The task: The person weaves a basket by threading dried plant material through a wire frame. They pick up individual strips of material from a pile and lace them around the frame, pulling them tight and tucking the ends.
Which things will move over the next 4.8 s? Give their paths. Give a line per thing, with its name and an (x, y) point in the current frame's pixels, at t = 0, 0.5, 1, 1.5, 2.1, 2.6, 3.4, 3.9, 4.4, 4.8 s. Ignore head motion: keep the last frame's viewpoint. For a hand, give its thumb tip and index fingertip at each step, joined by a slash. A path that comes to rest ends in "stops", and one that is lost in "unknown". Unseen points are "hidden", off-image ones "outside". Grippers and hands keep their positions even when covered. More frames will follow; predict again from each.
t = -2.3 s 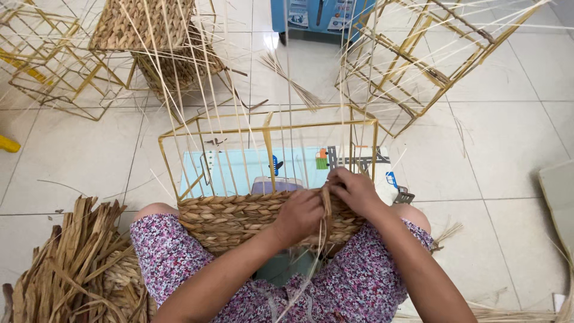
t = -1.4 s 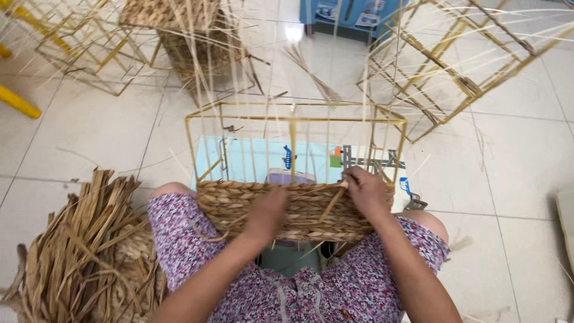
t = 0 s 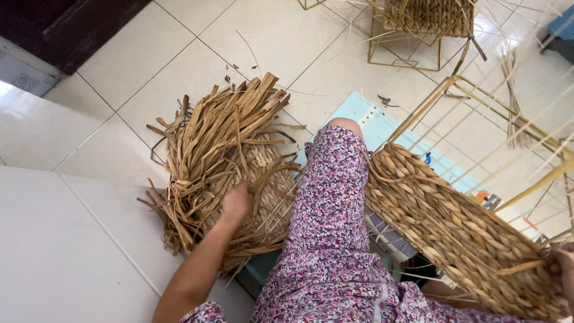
partly woven wire-frame basket: (462, 220) (465, 228) (461, 229) (461, 231) (489, 234) (489, 234) (499, 249) (464, 237) (464, 232) (458, 232)
long dried plant strip: hidden hidden hidden hidden (317, 175) (395, 182) (364, 213) (389, 227) (383, 228) (378, 229)
left hand: (250, 194)/(248, 192) (266, 244)/(262, 230) (232, 190)/(231, 190) (245, 173)/(234, 170) (304, 179)/(308, 178) (241, 161)/(245, 161) (515, 276)/(522, 268) (523, 286)/(527, 290) (525, 265)/(529, 262) (511, 266)/(517, 260)
right hand: (545, 233)/(544, 256) (549, 260)/(546, 266) (548, 265)/(548, 270) (551, 267)/(552, 273) (460, 258)/(463, 246) (535, 209)/(521, 217) (510, 273)/(514, 270) (544, 285)/(545, 276) (544, 283)/(544, 272) (545, 263)/(541, 262)

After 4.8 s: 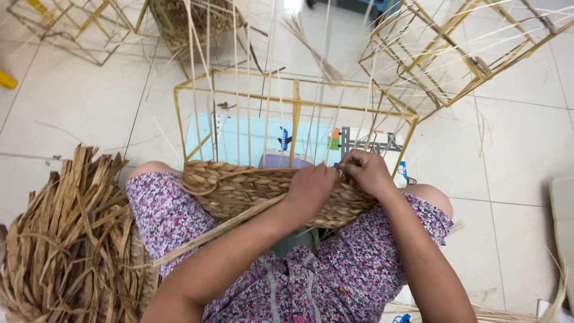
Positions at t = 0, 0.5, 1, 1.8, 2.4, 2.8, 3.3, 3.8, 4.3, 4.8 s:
long dried plant strip: (229, 225) (245, 213) (262, 201) (220, 235) (222, 231) (204, 239) (223, 195) (222, 189) (224, 171) (220, 184)
thin dried plant strip: (218, 182) (218, 182) (220, 138) (261, 187) (242, 178) (257, 176) hidden hidden hidden hidden
left hand: (327, 184)/(327, 177) (318, 173)/(315, 167) (263, 154)/(261, 141) (318, 184)/(330, 174) (291, 171)/(292, 170) (313, 193)/(317, 184) (302, 178)/(303, 171) (302, 177)/(305, 171) (318, 157)/(319, 154) (313, 174)/(321, 160)
right hand: (344, 166)/(343, 167) (331, 171)/(330, 165) (330, 169)/(331, 168) (322, 172)/(323, 168) (325, 175)/(325, 172) (329, 165)/(329, 165) (327, 165)/(327, 167) (317, 173)/(320, 170) (324, 172)/(328, 171) (316, 170)/(315, 167)

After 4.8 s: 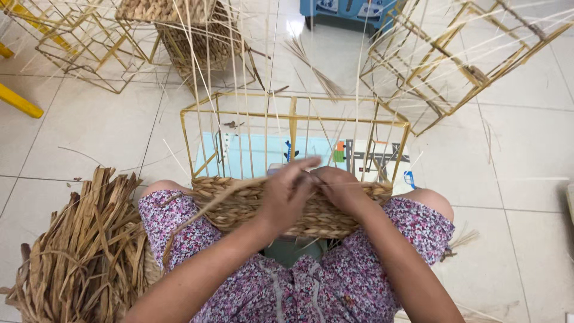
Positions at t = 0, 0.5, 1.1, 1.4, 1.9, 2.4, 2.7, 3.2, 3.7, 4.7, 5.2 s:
long dried plant strip: (224, 194) (223, 205) (223, 207) (224, 208) (223, 211) (222, 214) (258, 230) (258, 222) (284, 200) (267, 143) (321, 150)
thin dried plant strip: hidden hidden hidden hidden hidden (239, 178) (248, 179) (266, 181) (250, 185) (218, 192) (268, 226)
left hand: (311, 181)/(317, 168) (290, 183)/(292, 178) (303, 188)/(309, 176) (298, 190)/(301, 184) (288, 182)/(287, 178) (293, 193)/(299, 178) (291, 168)/(296, 173) (263, 173)/(263, 155) (285, 196)/(284, 188) (293, 154)/(296, 145) (263, 189)/(264, 188)
right hand: (316, 178)/(315, 175) (319, 169)/(317, 166) (320, 172)/(317, 170) (317, 173)/(315, 171) (306, 184)/(306, 180) (312, 182)/(314, 180) (314, 185)/(314, 185) (306, 180)/(307, 177) (309, 171)/(310, 168) (304, 164)/(307, 161) (300, 173)/(302, 163)

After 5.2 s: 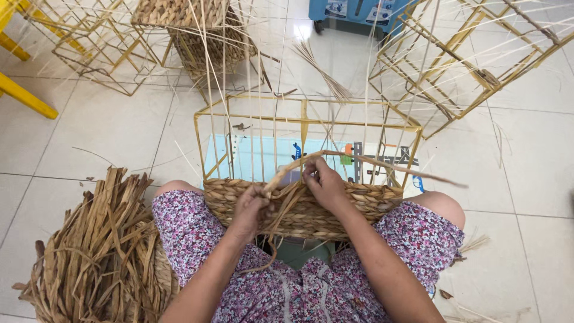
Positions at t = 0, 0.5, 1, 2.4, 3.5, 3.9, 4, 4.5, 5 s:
long dried plant strip: (327, 153) (293, 165) (167, 205) (206, 215) (215, 171) (219, 199) (212, 164) (204, 199) (210, 191)
thin dried plant strip: (274, 229) (269, 231) (275, 226) (219, 171) hidden hidden (258, 192) hidden hidden
left hand: (269, 192)/(270, 191) (237, 195)/(232, 188) (278, 217)/(275, 211) (266, 187)/(265, 163) (274, 201)/(278, 190) (261, 172)/(268, 179) (260, 185)/(273, 193) (256, 188)/(258, 185) (266, 187)/(266, 186)
right hand: (306, 176)/(308, 167) (309, 175)/(308, 166) (309, 173)/(310, 171) (291, 182)/(294, 180) (286, 181)/(291, 179) (288, 185)/(292, 178) (287, 180)/(291, 175) (284, 181)/(284, 178) (288, 184)/(289, 184)

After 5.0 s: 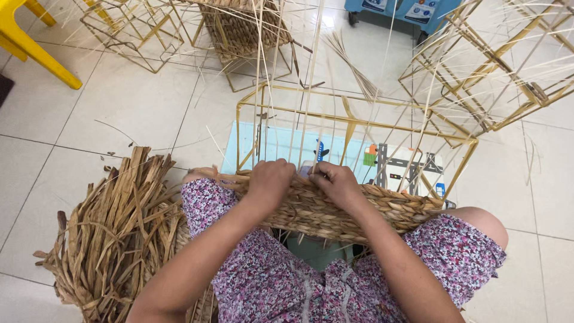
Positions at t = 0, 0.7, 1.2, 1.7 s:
long dried plant strip: (233, 179) (231, 182) (214, 188) (214, 187)
thin dried plant strip: hidden (269, 153) (259, 155) (285, 190)
left hand: (291, 178)/(290, 177) (295, 187)/(294, 179) (286, 185)/(295, 183) (275, 189)/(274, 181)
right hand: (313, 177)/(314, 177) (303, 175)/(306, 174) (299, 175)/(303, 169) (297, 174)/(296, 169)

